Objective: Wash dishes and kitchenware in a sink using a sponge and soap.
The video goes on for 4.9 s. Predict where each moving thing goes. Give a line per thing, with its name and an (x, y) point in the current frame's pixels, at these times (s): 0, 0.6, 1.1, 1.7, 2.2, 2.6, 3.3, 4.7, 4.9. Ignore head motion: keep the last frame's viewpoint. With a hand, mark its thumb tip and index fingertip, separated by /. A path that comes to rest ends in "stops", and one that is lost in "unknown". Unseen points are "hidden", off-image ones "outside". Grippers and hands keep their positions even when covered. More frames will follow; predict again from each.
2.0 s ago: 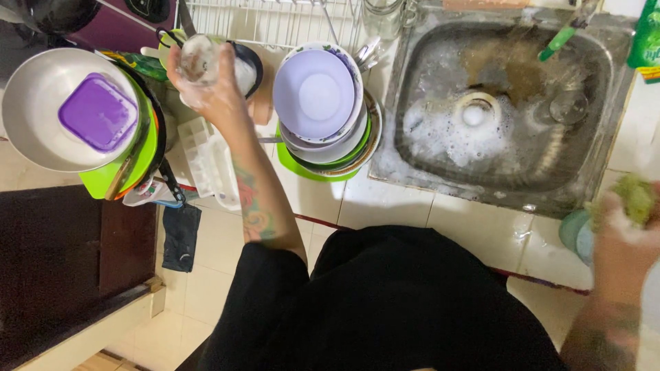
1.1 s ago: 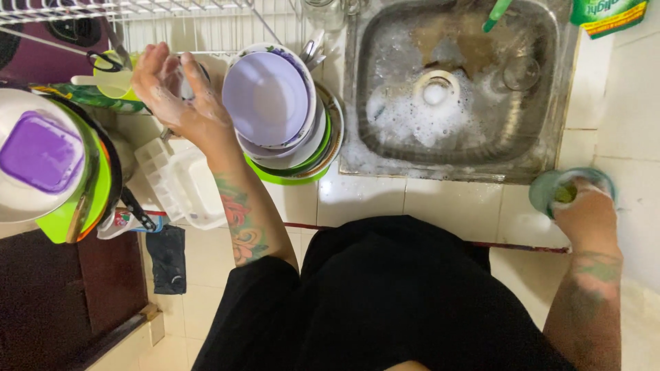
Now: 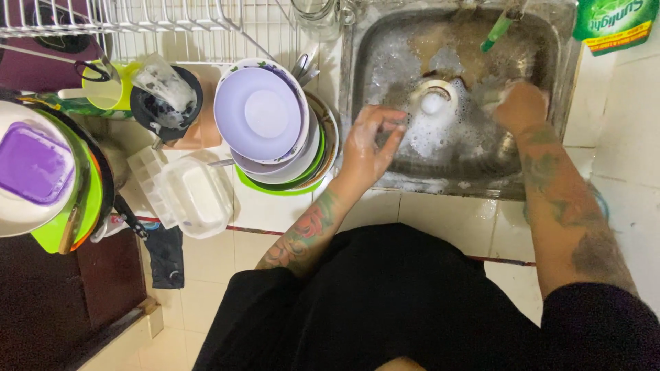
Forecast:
clear drinking glass: (502, 103) (414, 122) (425, 117) (426, 113) (433, 111) (427, 98) (408, 89) (427, 108) (430, 115)
green sponge: hidden (399, 127) (415, 115) (411, 104) (416, 98) (420, 93) (424, 115) (448, 90) (466, 103)
left hand: (403, 129)/(401, 115) (410, 95)/(418, 106) (421, 92)/(423, 86) (413, 74)/(426, 71) (429, 77)/(438, 73) (414, 56)/(433, 64) (388, 55)/(421, 58) (417, 90)/(422, 75) (416, 82)/(441, 88)
right hand: (489, 111)/(493, 103) (440, 143)/(419, 132) (426, 136)/(416, 119) (410, 121)/(407, 97) (412, 130)/(416, 101) (428, 121)/(422, 103) (441, 127)/(431, 97) (448, 85)/(445, 70) (447, 95)/(449, 81)

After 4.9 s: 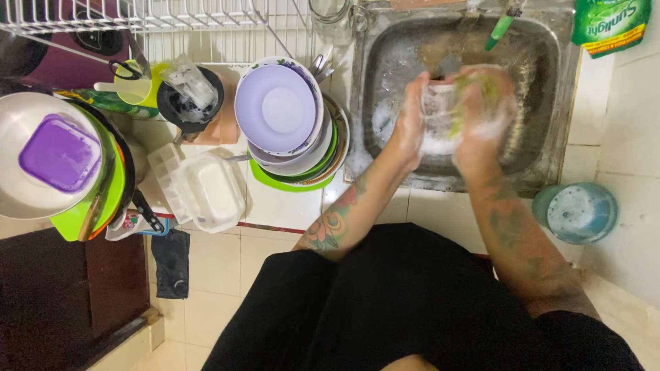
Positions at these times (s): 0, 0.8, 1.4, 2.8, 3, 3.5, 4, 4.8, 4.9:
clear drinking glass: (440, 113) (450, 121) (436, 130) (440, 137) (432, 132) (438, 140) (445, 135) stops
green sponge: (476, 97) (478, 97) (452, 113) (457, 103) (456, 112) (450, 118) (479, 101) (480, 107) (461, 107)
left hand: (427, 83)/(451, 89) (440, 82)/(449, 93) (419, 86)/(448, 100) (446, 100)/(438, 105) (423, 94)/(444, 104) (434, 113)/(444, 119) (425, 102)/(442, 103) (422, 111)/(452, 121) (426, 114)/(444, 118)
right hand: (458, 89)/(459, 77) (491, 87)/(480, 86) (450, 96)/(453, 94) (447, 93)/(450, 89) (453, 107)/(445, 100) (456, 97)/(471, 92) (451, 94)/(455, 87) (455, 98)/(459, 97) (444, 103)/(452, 101)

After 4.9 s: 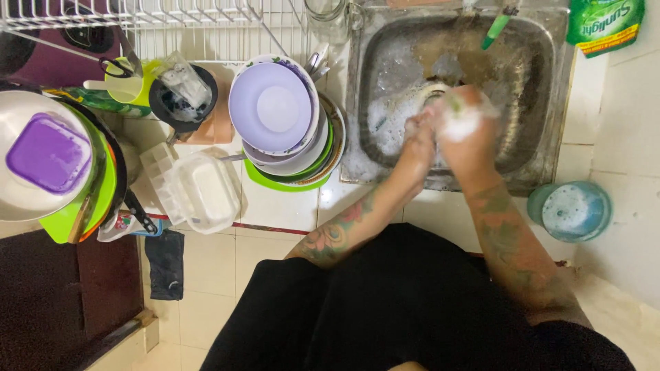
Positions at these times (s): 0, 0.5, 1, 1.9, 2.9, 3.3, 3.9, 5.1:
clear drinking glass: (439, 134) (426, 141) (430, 136) (442, 108) (417, 120) (416, 100) (431, 102) (350, 79)
green sponge: (455, 105) (456, 119) (457, 103) (455, 153) hidden hidden hidden (468, 144)
left hand: (419, 113)/(438, 116) (407, 109)/(442, 120) (416, 109)/(433, 116) (472, 126)/(427, 98) (412, 88)/(415, 101) (428, 90)/(435, 90) (452, 95)/(456, 95) (350, 77)/(347, 54)
right hand: (438, 101)/(445, 99) (437, 111)/(446, 101) (439, 100)/(447, 96) (456, 105)/(439, 98) (421, 142)/(414, 131) (417, 150)/(412, 138) (417, 141)/(414, 125) (483, 188)/(474, 154)

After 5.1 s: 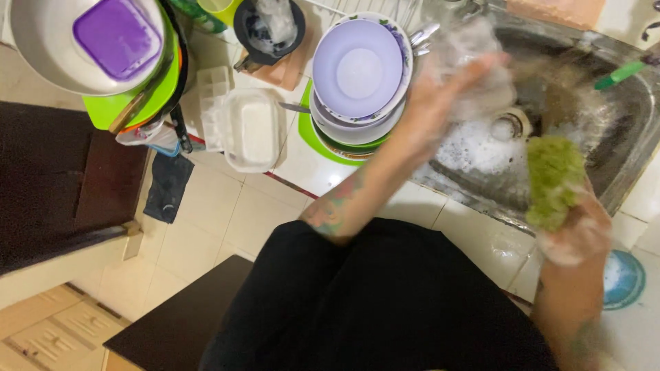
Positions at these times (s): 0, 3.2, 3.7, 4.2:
clear drinking glass: (474, 70) (229, 41) stops
green sponge: (554, 180) hidden hidden (577, 263)
teal soap bowl: (619, 278) (536, 130) (610, 239) (610, 255)
left hand: (485, 67)/(481, 42) (579, 41)/(582, 35) outside/(563, 16) outside
right hand: (549, 228)/(556, 192) (508, 161)/(507, 155) (553, 244)/(561, 246) (561, 258)/(574, 253)

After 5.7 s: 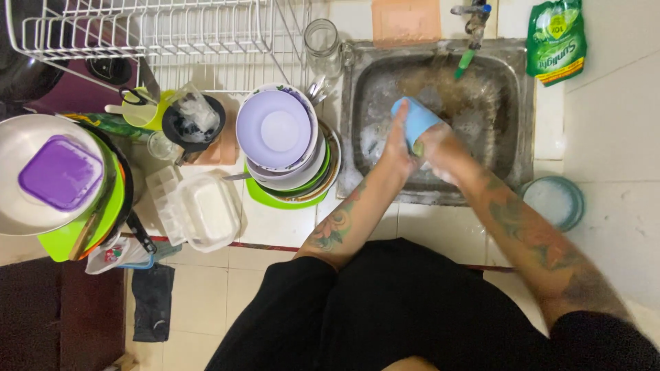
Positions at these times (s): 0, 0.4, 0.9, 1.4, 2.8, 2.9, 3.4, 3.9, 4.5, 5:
green sponge: (419, 148) (417, 150) (414, 151) (412, 152) hidden hidden hidden (429, 137) (453, 99) (462, 102)
light blue plastic cup: (416, 121) (419, 126) (420, 129) (416, 124) (408, 129) (405, 131) (411, 127) (417, 139) (432, 141) (430, 133)
left hand: (413, 101)/(426, 109) (418, 99)/(423, 107) (415, 101)/(418, 107) (412, 103)/(418, 111) (394, 104)/(405, 109) (398, 106)/(402, 110) (415, 110)/(405, 114) (431, 168)/(425, 119) (423, 120)/(422, 107) (420, 104)/(437, 117)
right hand: (420, 138)/(420, 136) (408, 133)/(400, 123) (416, 149)/(414, 142) (411, 131)/(407, 125) (399, 142)/(392, 128) (403, 151)/(397, 137) (413, 153)/(405, 140) (438, 152)/(422, 136) (443, 99)/(447, 87) (453, 98)/(458, 82)

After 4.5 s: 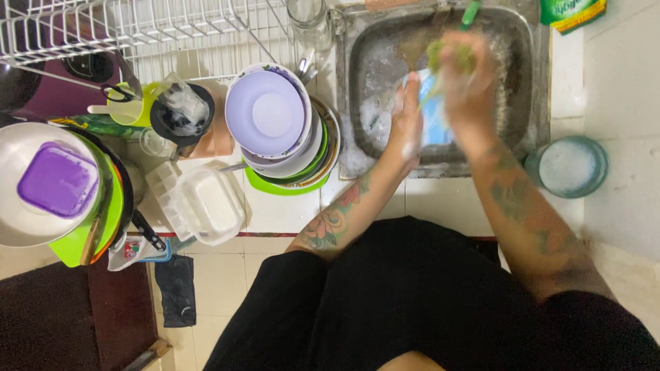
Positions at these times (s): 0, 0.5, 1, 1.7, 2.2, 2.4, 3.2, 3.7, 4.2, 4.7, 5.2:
green sponge: (452, 58) (461, 60) (431, 101) (457, 86) (456, 63) (481, 56) (475, 35) (451, 62) (466, 47) (457, 43) (434, 89)
light blue plastic cup: (433, 108) (430, 100) (404, 90) (428, 104) (416, 86) (433, 84) (436, 81) (429, 93) (431, 88) (432, 110) (407, 88)
left hand: (421, 86)/(421, 72) (416, 68)/(437, 81) (408, 81)/(431, 80) (430, 90)/(437, 86) (423, 60)/(421, 56) (402, 37)/(452, 40) (412, 39)/(446, 55) (410, 44)/(431, 47) (414, 55)/(442, 62) (431, 55)/(440, 55) (425, 75)/(429, 88)
right hand: (440, 59)/(444, 46) (450, 56)/(455, 37) (422, 94)/(430, 68) (442, 77)/(456, 55) (439, 53)/(450, 40) (474, 34)/(472, 21) (453, 28)/(458, 28) (436, 49)/(445, 34) (452, 40)/(458, 37) (441, 47)/(453, 24) (425, 79)/(425, 69)

